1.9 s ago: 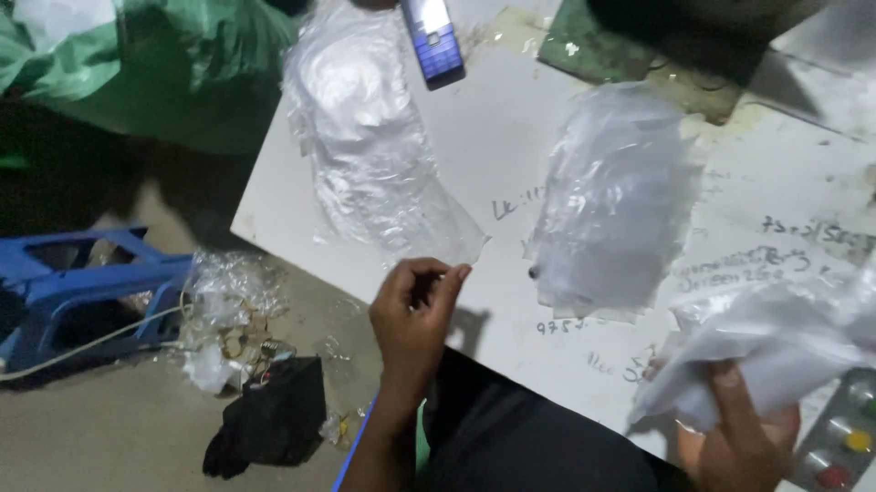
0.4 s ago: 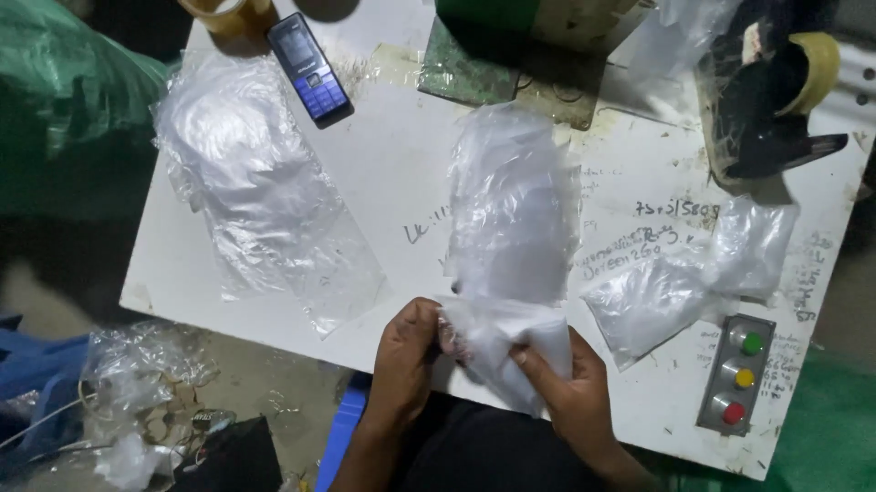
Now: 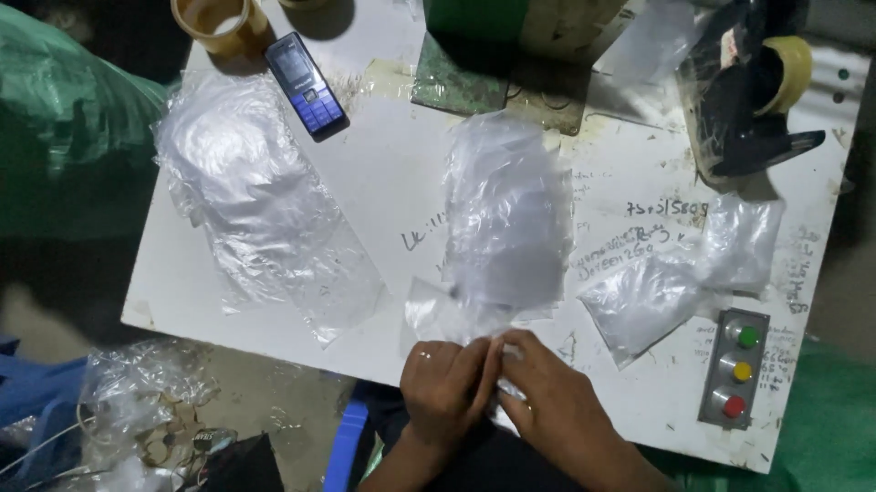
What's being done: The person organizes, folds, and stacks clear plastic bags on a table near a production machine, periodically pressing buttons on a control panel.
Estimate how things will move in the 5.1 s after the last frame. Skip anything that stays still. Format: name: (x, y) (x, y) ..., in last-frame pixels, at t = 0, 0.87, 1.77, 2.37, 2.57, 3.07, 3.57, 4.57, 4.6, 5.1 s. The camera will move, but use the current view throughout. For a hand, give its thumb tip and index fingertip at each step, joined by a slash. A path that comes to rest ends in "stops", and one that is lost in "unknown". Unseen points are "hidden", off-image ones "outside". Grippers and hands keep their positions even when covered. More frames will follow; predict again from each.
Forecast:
folded bundle of clear plastic bags: (495, 366) (536, 336) (539, 379) (534, 403) (539, 402) (541, 370) (555, 370) (807, 300) (820, 282) hidden
single clear plastic wrapper bag: (441, 317) (529, 327) (539, 372) (534, 398) (539, 397) (541, 367) (555, 367) (807, 300) (820, 282) hidden
left hand: (497, 344)/(487, 344) (541, 377)/(540, 338) (521, 357)/(522, 356) (519, 363)/(502, 359) (524, 361)/(505, 361) (554, 419)/(546, 414) (571, 412)/(567, 414) (545, 321)/(562, 321) (542, 312)/(554, 314) (525, 196)/(441, 158)
right hand: (500, 388)/(489, 354) (559, 359)/(571, 343) (548, 395)/(573, 334) (542, 376)/(539, 355) (543, 372)/(545, 332) outside (797, 182)/(808, 202) (815, 290)/(829, 282) (824, 272)/(840, 262) unknown

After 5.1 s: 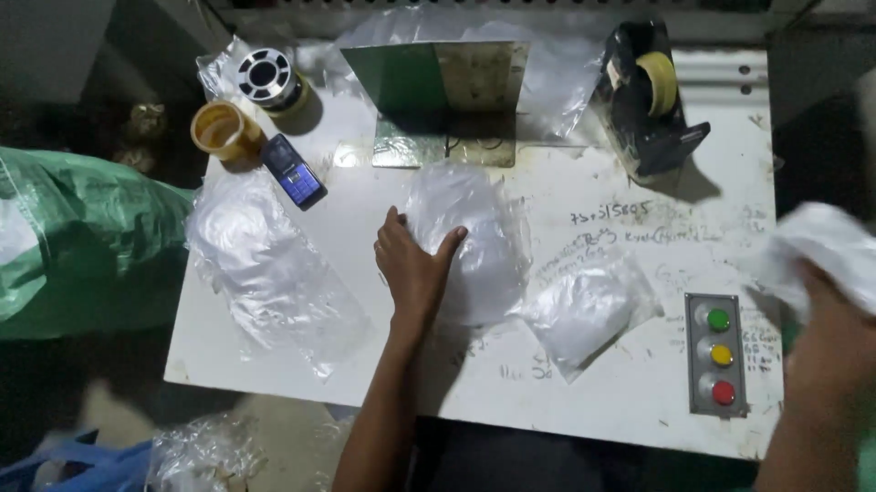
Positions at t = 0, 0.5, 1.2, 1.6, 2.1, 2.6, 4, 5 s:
stack of clear plastic bags: (465, 246) (478, 234) (507, 429) (499, 374) (553, 357) (537, 366) (482, 366) (462, 356)
single clear plastic wrapper bag: hidden hidden hidden hidden (294, 307) (314, 299) (448, 327) (456, 339)
left hand: (460, 226)/(392, 209) (482, 249)/(455, 235) (474, 387)/(452, 427) (484, 364)/(486, 344) (341, 332)/(328, 336) (362, 332)/(353, 345) (497, 353)/(490, 340) (441, 323)/(440, 309)

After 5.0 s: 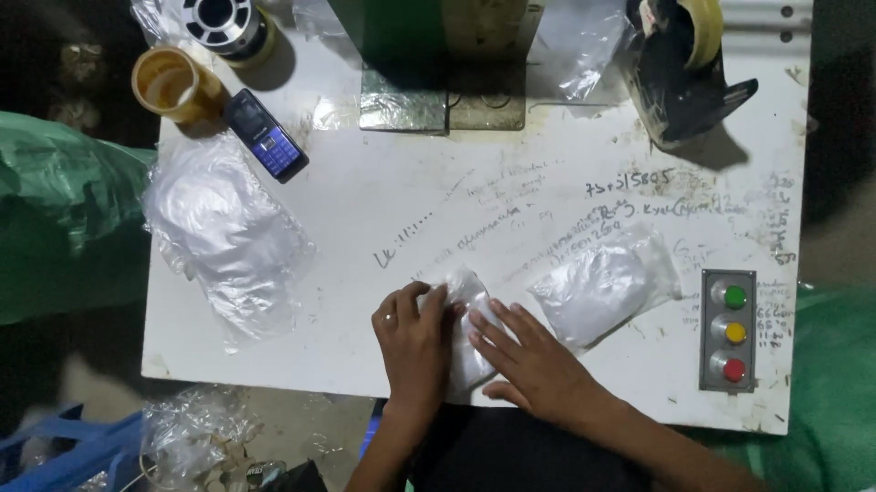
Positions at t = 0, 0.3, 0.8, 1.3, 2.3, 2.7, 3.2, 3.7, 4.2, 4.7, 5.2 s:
stack of clear plastic bags: (469, 339) (493, 378) (496, 377) (504, 371) (475, 321) (496, 309) (561, 352) hidden hidden hidden hidden
open clear packet of plastic bags: (602, 284) (602, 284) (602, 284) (602, 284) (602, 284) (602, 284) (602, 284) (636, 285) (584, 286) (570, 360) (555, 359)
single clear plastic wrapper bag: (468, 328) (493, 371) (498, 375) (509, 372) (478, 325) (500, 312) (570, 355) hidden hidden hidden hidden
left hand: (449, 308)/(447, 293) (480, 340)/(470, 319) (477, 338)/(467, 341) (481, 355)/(469, 356) (469, 341)/(464, 346) (499, 334)/(492, 342) (566, 344)/(561, 343) (652, 280)/(661, 259) (585, 275)/(580, 255) (569, 339)/(556, 331) (542, 325)/(534, 312)
right hand: (482, 380)/(473, 331) (504, 355)/(498, 302) (498, 342)/(505, 338) (561, 286)/(555, 270) (747, 40)/(755, 50) (740, 135)/(735, 137) (570, 321)/(592, 325) (819, 407)/(843, 392) (548, 383)/(569, 321) (583, 355)/(583, 340) (570, 346)/(568, 335)

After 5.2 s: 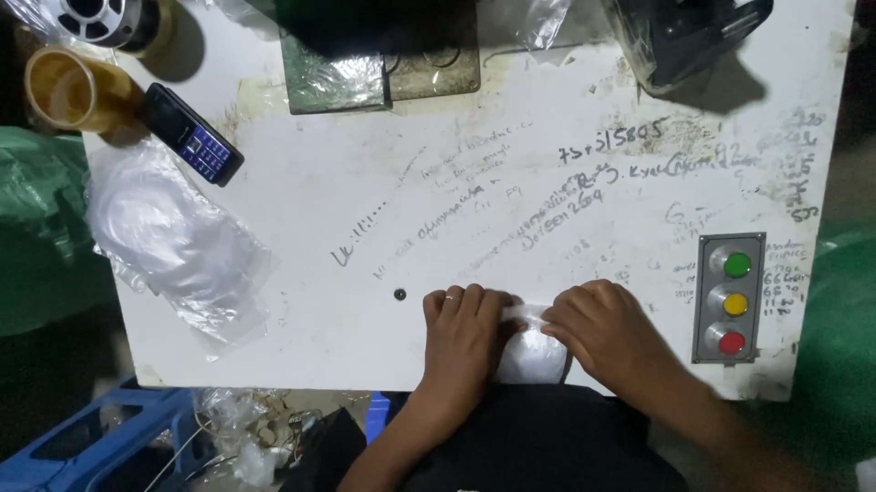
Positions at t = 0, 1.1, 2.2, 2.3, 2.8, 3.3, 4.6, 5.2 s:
open clear packet of plastic bags: (530, 348) (472, 316) (560, 345) (568, 344) hidden hidden hidden hidden
bundle of clear plastic bags: hidden hidden hidden hidden hidden outside outside (614, 174)
stack of clear plastic bags: hidden hidden hidden hidden hidden outside outside (215, 71)
left hand: (513, 317)/(503, 304) (503, 346)/(494, 364) (539, 328)/(522, 303) (543, 336)/(524, 299) (549, 334)/(542, 311) (517, 329)/(519, 309) outside (178, 95)/(166, 65)
right hand: (546, 334)/(544, 322) (736, 77)/(738, 100) (556, 332)/(563, 318) (564, 329)/(570, 315) unknown

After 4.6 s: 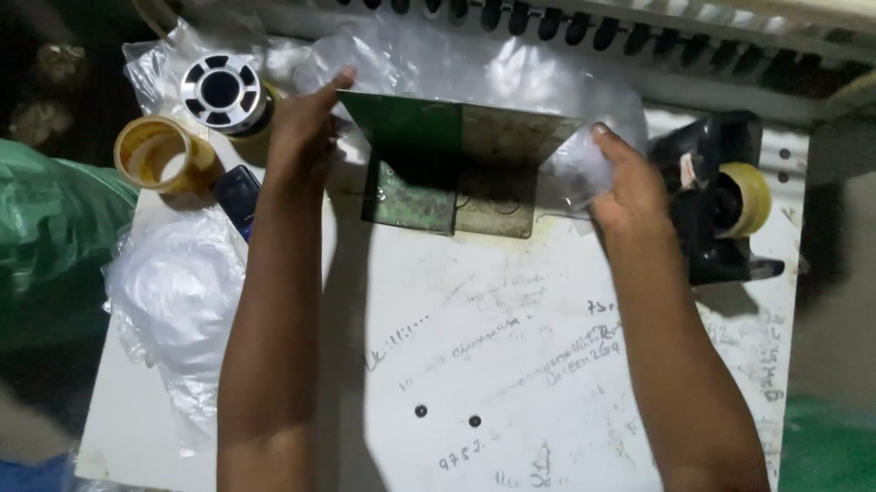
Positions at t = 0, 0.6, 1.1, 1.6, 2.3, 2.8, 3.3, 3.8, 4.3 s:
bundle of clear plastic bags: (586, 144) (641, 349) (656, 432) outside outside outside outside outside outside
stack of clear plastic bags: (363, 61) (335, 199) (435, 350) (424, 352) stops
black tape dispenser: (714, 198) (714, 198) (714, 198) (714, 198) (698, 204) (664, 188) (655, 202) stops
left hand: (352, 77)/(347, 97) (323, 228)/(309, 195) (447, 387)/(394, 340) outside outside outside outside/(481, 455) outside/(451, 483) (258, 365)/(255, 373)
right hand: (600, 130)/(602, 129) (667, 399)/(671, 371) outside/(671, 464) outside (703, 286)/(756, 261) (679, 284)/(756, 240) outside (519, 488)/(514, 464) (548, 487)/(556, 445)

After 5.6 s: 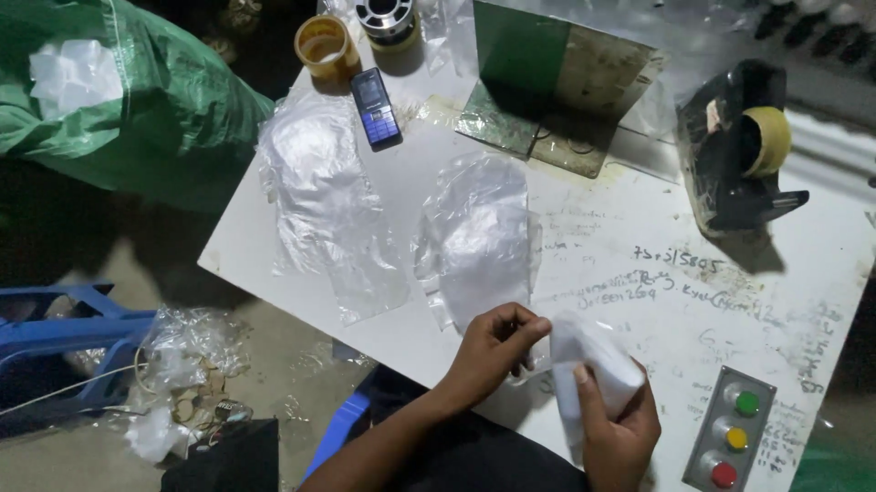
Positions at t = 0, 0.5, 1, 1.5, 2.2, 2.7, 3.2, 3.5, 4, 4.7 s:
bundle of clear plastic bags: (595, 376) (602, 419) (635, 362) (608, 342) (595, 383) (578, 402) (578, 407) (609, 322) (591, 307) (635, 355)
single clear plastic wrapper bag: (561, 348) (575, 353) (634, 351) (609, 334) (602, 373) (578, 400) (578, 405) (609, 322) (591, 307) (635, 355)
left hand: (541, 321)/(536, 336) (618, 383)/(611, 371) (655, 398)/(669, 379) (622, 375)/(628, 339) (591, 352)/(601, 355) (584, 367)/(575, 357) (582, 374)/(574, 366) (587, 338)/(579, 334) (593, 345)/(582, 345) (619, 359)/(610, 354)
right hand: (580, 372)/(597, 364) (601, 394)/(610, 367) (686, 378)/(683, 361) (634, 368)/(643, 354) (589, 424)/(620, 394) (603, 395)/(603, 375) (602, 386)/(617, 395) (784, 249)/(803, 250) (785, 229)/(785, 244) (634, 360)/(649, 350)

